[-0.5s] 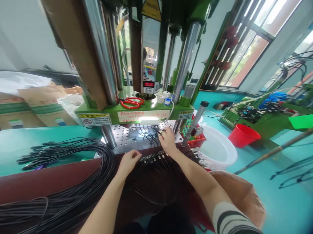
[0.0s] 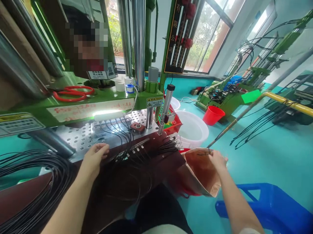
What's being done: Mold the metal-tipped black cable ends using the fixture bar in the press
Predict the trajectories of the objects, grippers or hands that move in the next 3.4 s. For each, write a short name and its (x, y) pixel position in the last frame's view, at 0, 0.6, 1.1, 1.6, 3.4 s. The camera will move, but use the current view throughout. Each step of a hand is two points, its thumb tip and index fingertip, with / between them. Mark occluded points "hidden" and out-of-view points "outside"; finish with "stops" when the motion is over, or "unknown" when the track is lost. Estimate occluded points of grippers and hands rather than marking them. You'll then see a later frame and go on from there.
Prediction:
metal fixture bar: (111, 124) (111, 124) (120, 125) (129, 125) (124, 150)
bunch of black metal-tipped cables: (125, 135) (127, 135) (126, 135) (139, 143) hidden
left hand: (108, 145)/(106, 146) (112, 132)/(116, 133) (109, 130)/(111, 126) (124, 131)/(132, 132) (84, 183)/(79, 185)
right hand: (211, 153)/(211, 154) (128, 120)/(128, 118) unknown

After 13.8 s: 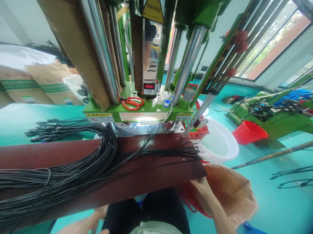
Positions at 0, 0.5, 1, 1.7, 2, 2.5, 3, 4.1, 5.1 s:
bunch of black metal-tipped cables: (176, 153) (176, 153) (176, 153) (176, 153) (180, 148) (172, 142) (165, 173) (168, 180) (160, 182)

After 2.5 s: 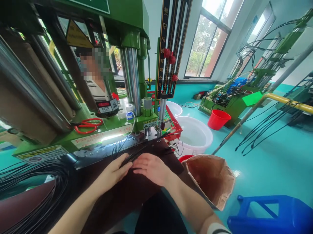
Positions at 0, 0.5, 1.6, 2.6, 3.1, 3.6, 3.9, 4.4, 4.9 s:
metal fixture bar: hidden hidden hidden (142, 156) (142, 151) (143, 152) (143, 153) (143, 154) (135, 159)
bunch of black metal-tipped cables: (139, 151) (134, 185) (141, 191) (136, 197) (137, 196) (137, 199) (137, 199) (133, 202) (135, 204)
left hand: (134, 164)/(132, 163) (133, 225)/(133, 218) (142, 169)/(144, 173) (147, 167)/(144, 172) (149, 169)/(147, 174) (143, 166)/(140, 172) (145, 167)/(143, 173) (132, 164)/(132, 169) (140, 169)/(137, 176)
right hand: (148, 161)/(142, 156) (126, 164)/(122, 170) (129, 173)/(115, 171) (150, 161)/(145, 162) (151, 163)/(147, 158) (153, 162)/(149, 158) (152, 163)/(148, 159) (151, 164)/(147, 159) (148, 168)/(143, 164)

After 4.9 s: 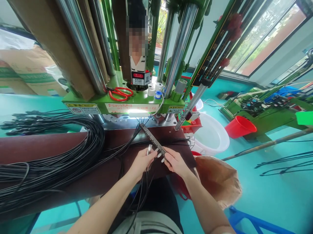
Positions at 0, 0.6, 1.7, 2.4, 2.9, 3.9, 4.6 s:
metal fixture bar: (154, 140) (152, 141) (149, 145) (151, 142) (159, 139) (181, 153) (168, 149)
bunch of black metal-tipped cables: (146, 179) (144, 180) (145, 181) (147, 180) (144, 183) (159, 193) (152, 191)
left hand: (158, 151)/(153, 156) (147, 148)/(146, 154) (144, 152)/(145, 156) (73, 186)/(83, 190) outside/(136, 232) (165, 179)/(163, 178) (146, 120)/(144, 126)
right hand: (165, 152)/(160, 147) (164, 153)/(159, 147) (162, 155)/(157, 150) (163, 153)/(159, 147) (167, 150)/(164, 143) (189, 177)/(183, 163) (177, 166)/(171, 157)

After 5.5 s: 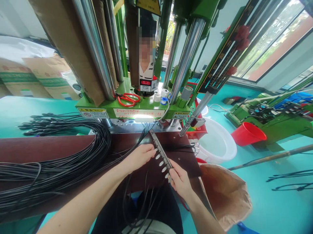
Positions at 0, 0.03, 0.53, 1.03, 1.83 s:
bunch of black metal-tipped cables: (151, 192) (151, 192) (149, 176) (146, 195) (146, 193)
left hand: (158, 149)/(153, 156) (158, 149)/(153, 156) (168, 183)/(168, 183) (125, 150)/(127, 160) (149, 147)/(144, 155)

